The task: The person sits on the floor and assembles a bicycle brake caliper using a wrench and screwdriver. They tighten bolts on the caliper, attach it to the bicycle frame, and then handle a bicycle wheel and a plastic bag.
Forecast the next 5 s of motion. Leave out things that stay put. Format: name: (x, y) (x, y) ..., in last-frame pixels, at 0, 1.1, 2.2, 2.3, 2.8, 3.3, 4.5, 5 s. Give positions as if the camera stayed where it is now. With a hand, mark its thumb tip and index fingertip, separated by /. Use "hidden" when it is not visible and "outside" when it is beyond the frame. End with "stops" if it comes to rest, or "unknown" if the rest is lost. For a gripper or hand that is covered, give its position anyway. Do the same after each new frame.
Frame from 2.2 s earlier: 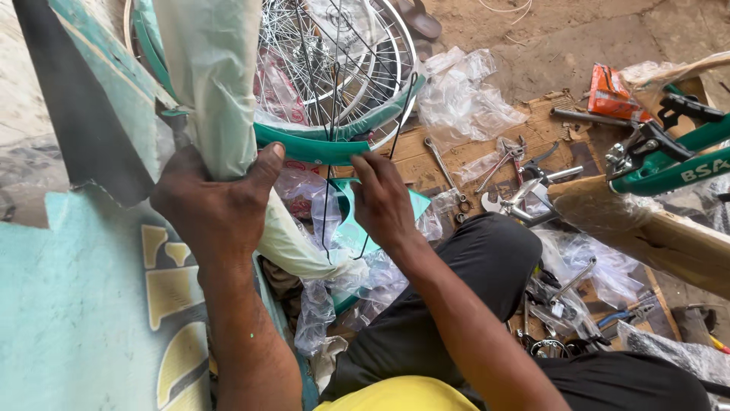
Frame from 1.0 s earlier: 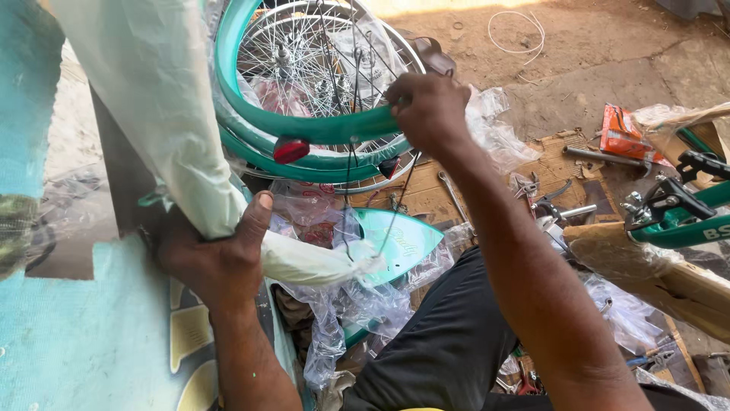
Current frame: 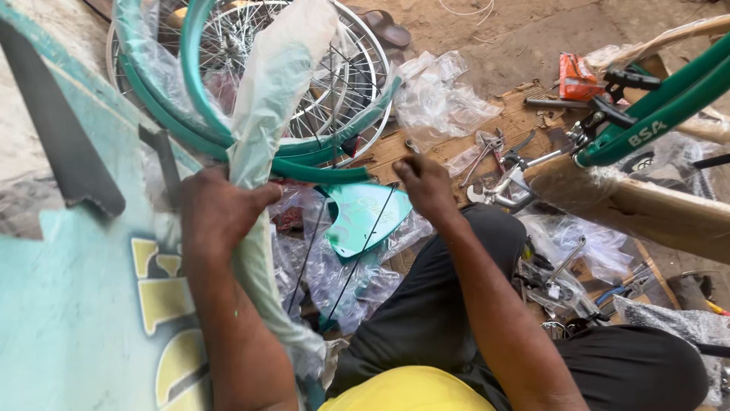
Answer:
plastic-wrapped mudguard: (253, 154) (242, 176) (682, 368) (713, 388) (706, 349) outside outside outside
left hand: (276, 191)/(240, 178) (271, 228)/(232, 207) (691, 309)/(670, 281) outside/(728, 331) (571, 249)/(574, 250) (541, 77)/(533, 113) (616, 114)/(605, 107) (665, 230)/(671, 212)
right hand: (391, 166)/(397, 161) (410, 172)/(414, 161) outside outside outside outside outside outside

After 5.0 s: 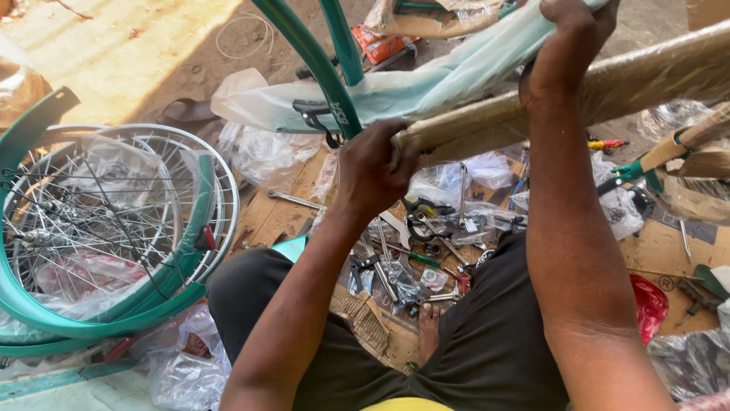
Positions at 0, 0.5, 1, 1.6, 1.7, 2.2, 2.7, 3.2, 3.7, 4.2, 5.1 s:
plastic-wrapped mudguard: (502, 48) (496, 36) (485, 45) (497, 50) (497, 49) (500, 50) (512, 51) (517, 44) (518, 51) (545, 66) (505, 52)
left hand: (414, 144)/(404, 128) (425, 106)/(419, 110) (425, 100)/(419, 105) (427, 108)/(418, 105) (424, 109)/(417, 105) (423, 105)/(417, 100) (429, 138)/(418, 113) (317, 57)/(316, 28) (341, 60)/(336, 50) (312, 61)/(302, 42) (320, 75)/(320, 56)
right hand: (545, 13)/outside (523, 94)/(517, 91) (424, 127)/(399, 115) (484, 113)/(433, 115) (470, 120)/(424, 126) (421, 125)/(390, 122) (461, 100)/(454, 110) (460, 103)/(452, 104) (479, 55)/(468, 64) (491, 76)/(477, 81) (384, 243)/(378, 238)

